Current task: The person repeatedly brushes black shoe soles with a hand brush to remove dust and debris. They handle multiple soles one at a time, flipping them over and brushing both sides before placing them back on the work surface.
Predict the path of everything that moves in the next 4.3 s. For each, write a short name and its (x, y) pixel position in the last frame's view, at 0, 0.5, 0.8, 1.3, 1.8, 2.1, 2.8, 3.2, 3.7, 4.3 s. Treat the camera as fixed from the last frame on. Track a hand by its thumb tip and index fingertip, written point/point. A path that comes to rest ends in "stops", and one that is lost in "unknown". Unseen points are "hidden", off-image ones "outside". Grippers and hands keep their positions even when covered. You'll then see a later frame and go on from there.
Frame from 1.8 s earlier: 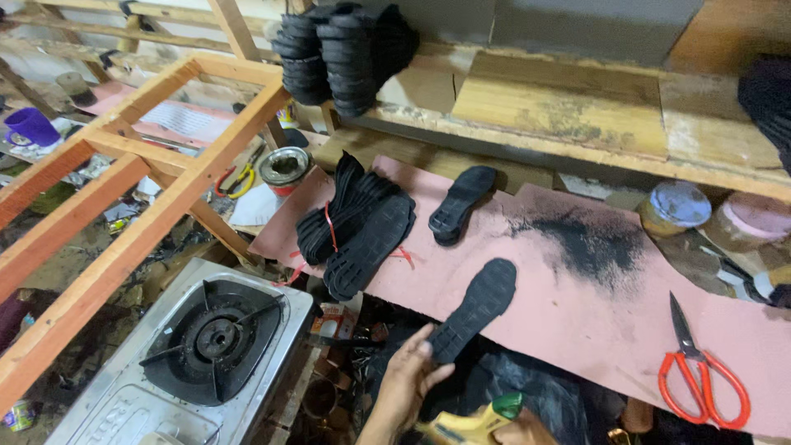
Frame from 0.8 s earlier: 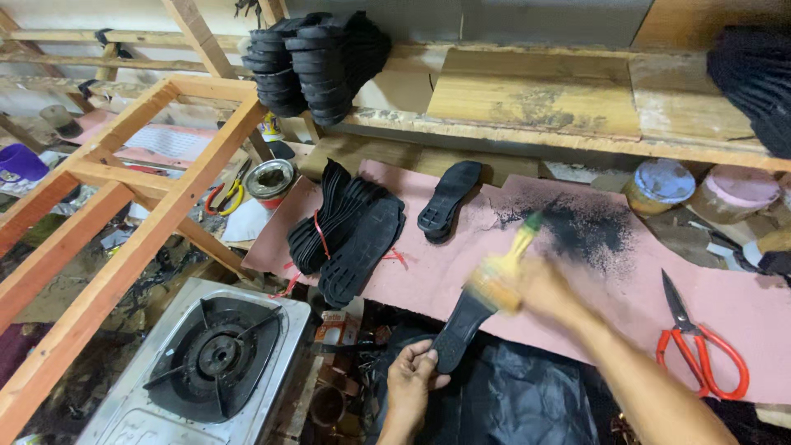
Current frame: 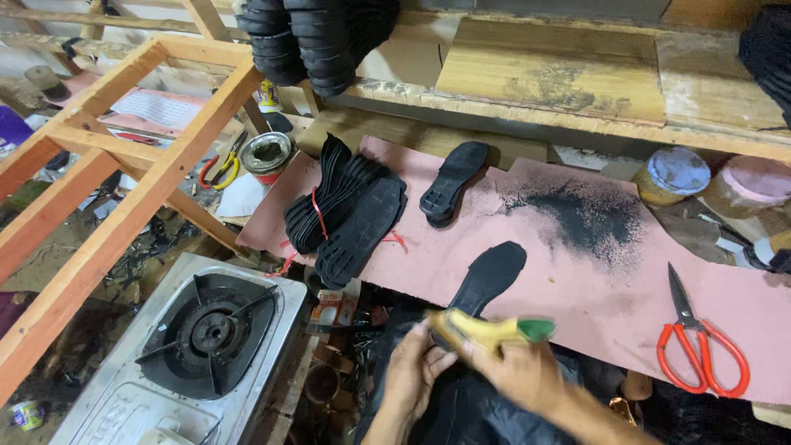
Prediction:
yellow brush with green handle tip: (484, 331) (541, 242) (554, 260) (495, 275) (474, 346) (534, 238) (581, 256) (583, 256) (581, 257) (540, 275)
black shoe sole: (480, 288) (472, 298) (471, 306) (474, 303) (487, 300) (481, 307) (451, 171) (450, 178) stops
black shoe sole: (362, 231) (362, 231) (362, 231) (362, 231) (362, 231) (362, 231) (362, 231) (362, 231) (373, 260) (467, 316)
left hand: (420, 328)/(442, 324) (454, 351)/(449, 326) (431, 331)/(435, 316) (438, 340)/(435, 321) (435, 352)/(437, 327) (438, 344)/(439, 326) (417, 192)/(414, 179) (386, 258)/(376, 238) (375, 290)/(366, 267) (423, 348)/(420, 325)
right hand: (473, 362)/(472, 347) (524, 257)/(548, 271) (522, 278)/(527, 278) (501, 276)/(498, 269) (466, 368)/(476, 356) (523, 249)/(534, 262) (557, 256)/(566, 267) (558, 257)/(566, 268) (559, 258)/(566, 269) (521, 285)/(521, 278)

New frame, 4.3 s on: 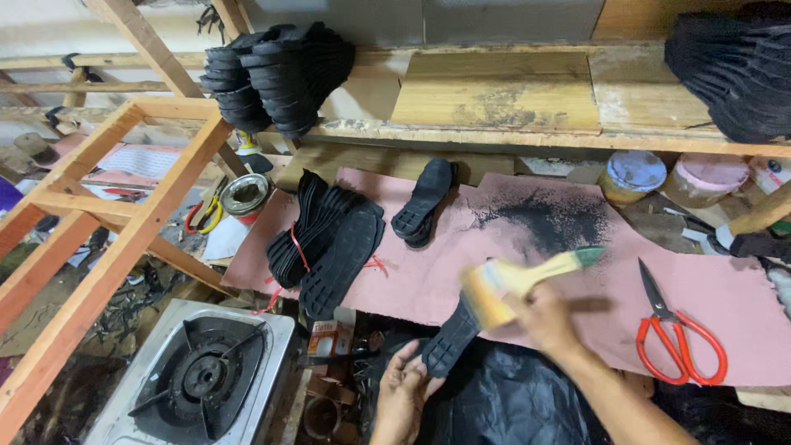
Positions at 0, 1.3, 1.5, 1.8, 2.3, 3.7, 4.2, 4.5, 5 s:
yellow brush with green handle tip: (522, 282) (494, 375) (524, 343) (520, 339) (478, 377) (574, 238) (621, 258) (487, 309) (504, 229)
black shoe sole: (457, 330) (487, 302) (484, 300) (484, 299) (476, 308) (475, 303) (466, 294) (469, 289) (466, 295)
left hand: (418, 367)/(414, 344) (443, 357)/(445, 338) (429, 353)/(444, 340) (416, 354)/(440, 344) (407, 350)/(435, 337) (454, 358)/(450, 334) (437, 334)/(424, 312) (429, 347)/(421, 327) (436, 343)/(432, 332)
right hand: (504, 294)/(505, 287) (479, 377)/(494, 362) (494, 363)/(511, 381) (491, 361)/(506, 374) (463, 396)/(467, 372) (551, 249)/(574, 262) (592, 265)/(599, 277) (486, 321)/(492, 318) (497, 239)/(500, 241)

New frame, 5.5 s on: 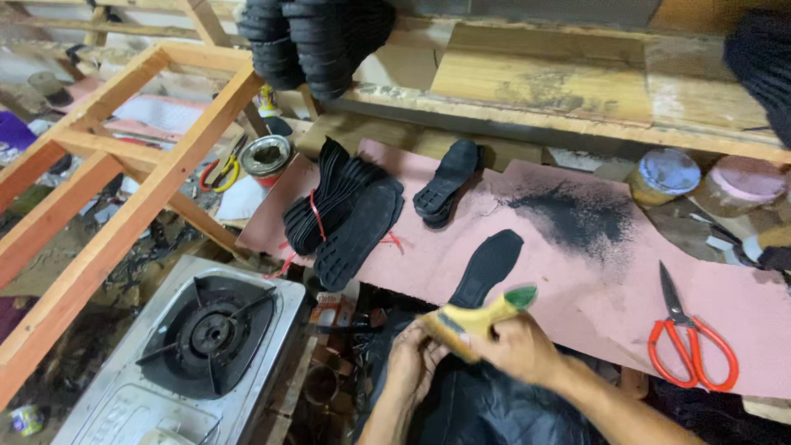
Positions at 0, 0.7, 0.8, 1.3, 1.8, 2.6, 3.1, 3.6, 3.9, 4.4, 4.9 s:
yellow brush with green handle tip: (473, 321) (546, 228) (567, 229) (527, 228) (446, 346) (488, 361) (494, 351) (506, 257) (559, 227) (569, 255) (565, 257)
black shoe sole: (480, 277) (482, 276) (466, 283) (472, 302) (482, 292) (486, 294) (482, 292) (468, 315) (467, 307) (444, 178) (446, 177)
left hand: (427, 329)/(437, 318) (454, 317)/(448, 295) (433, 315)/(436, 300) (430, 341)/(434, 329) (433, 340)/(440, 326) (435, 340)/(440, 325) (407, 332)/(438, 325) (435, 346)/(436, 331) (420, 342)/(422, 327) (414, 192)/(413, 180) (431, 207)/(418, 188)
right hand: (468, 340)/(483, 337) (526, 242)/(536, 249) (541, 239)/(549, 249) (512, 248)/(526, 261) (461, 350)/(463, 352) (481, 379)/(490, 374) (470, 371)/(476, 360) (499, 265)/(500, 257) (541, 237)/(557, 255) (546, 255)/(555, 269) (542, 257)/(551, 272)

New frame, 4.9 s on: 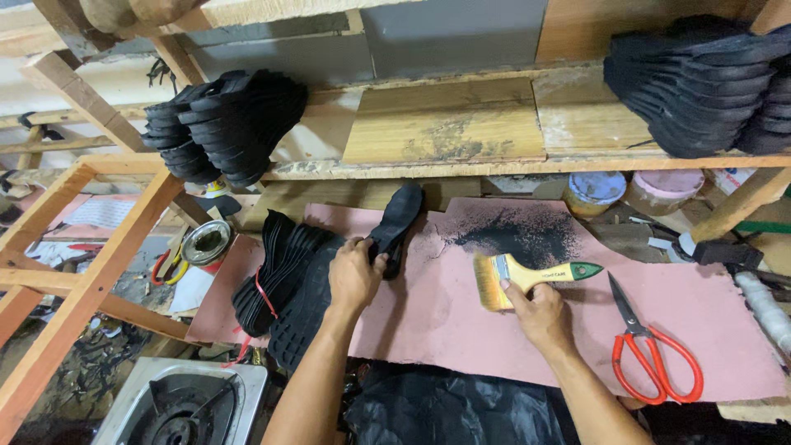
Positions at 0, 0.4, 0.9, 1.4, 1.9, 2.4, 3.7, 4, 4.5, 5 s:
yellow brush with green handle tip: (526, 278) (531, 276) (534, 275) (536, 272) (444, 327) (488, 296) (471, 394) (461, 407) (497, 249) (489, 414)
black shoe sole: (305, 309) (305, 309) (305, 309) (426, 322) (441, 345) (443, 344) (451, 339) (449, 347) (456, 351) (445, 348)
left hand: (385, 255)/(370, 240) (367, 286)/(347, 268) (323, 352)/(304, 334) (411, 362)/(394, 342) (403, 396)/(405, 379) (411, 396)/(413, 377) (388, 393)/(417, 369) (379, 389)/(411, 362) (423, 397)/(427, 375) (398, 379)/(421, 352)
right hand: (503, 283)/(517, 295) (508, 284)/(519, 290) (511, 282)/(522, 286) (513, 278)/(525, 284) (443, 330)/(453, 329) (468, 314)/(480, 317) (459, 412)/(473, 405) (448, 429)/(458, 407) (486, 271)/(499, 271) (480, 435)/(471, 414)

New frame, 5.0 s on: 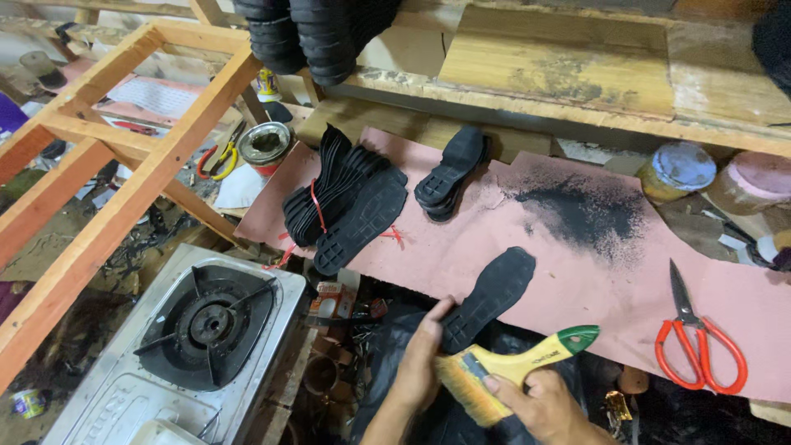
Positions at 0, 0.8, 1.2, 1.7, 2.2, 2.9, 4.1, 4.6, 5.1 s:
yellow brush with green handle tip: (507, 368) (536, 389) (537, 346) (488, 330) (588, 234) (492, 289) (514, 357) (480, 379) (553, 235)
black shoe sole: (487, 299) (541, 258) (505, 299) (513, 297) (511, 300) (482, 303) (504, 298) (502, 301) (496, 307)
left hand: (432, 318)/(455, 299) (433, 271)/(446, 274) (445, 333)/(445, 320) (442, 329)/(460, 321) (464, 337)/(460, 317) (441, 336)/(446, 324) (429, 329)/(453, 321) (422, 326)/(453, 323) (450, 339)/(449, 322)
right hand: (495, 384)/(488, 365) (518, 398)/(516, 387) (519, 356)/(523, 356) (485, 329)/(487, 321) (560, 254)/(570, 258) (491, 303)/(505, 306) (488, 366)/(492, 355) (471, 385)/(475, 368) (540, 242)/(549, 249)

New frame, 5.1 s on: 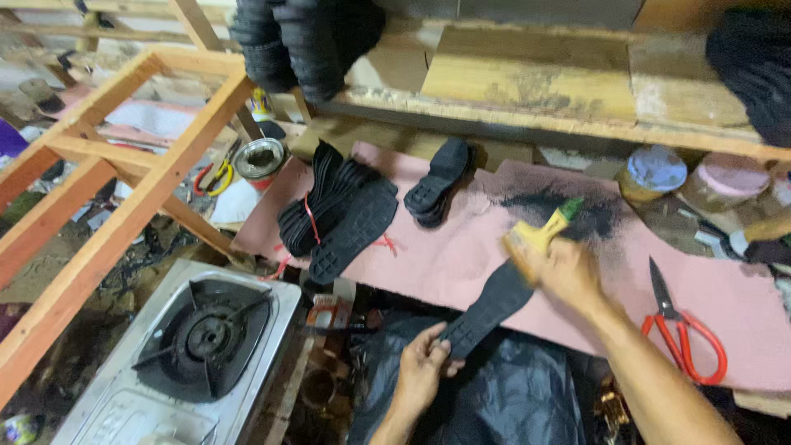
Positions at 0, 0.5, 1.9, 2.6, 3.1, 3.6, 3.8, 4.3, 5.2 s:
yellow brush with green handle tip: (540, 237) (592, 240) (591, 270) (590, 270) (590, 269) (592, 257) (491, 285) (518, 290) (515, 327)
black shoe sole: (488, 309) (481, 311) (435, 177) stops
black shoe sole: (353, 231) (353, 231) (353, 231) (369, 215) (417, 256) (477, 296) (472, 301) (479, 284) (483, 286)
left hand: (445, 343)/(443, 326) (431, 345)/(432, 328) (416, 210)/(405, 190) (354, 263)/(341, 235) (398, 294)/(390, 267) (424, 342)/(419, 320) (426, 340)/(427, 324) (446, 343)/(445, 320) (420, 336)/(441, 328)
right hand: (527, 244)/(537, 251) (568, 243)/(582, 262) (567, 266)/(572, 278) (568, 266)/(573, 273) (568, 265)/(575, 282) (563, 260)/(568, 271) (491, 287)/(498, 280) (501, 301)/(510, 308) (482, 352)/(499, 364)

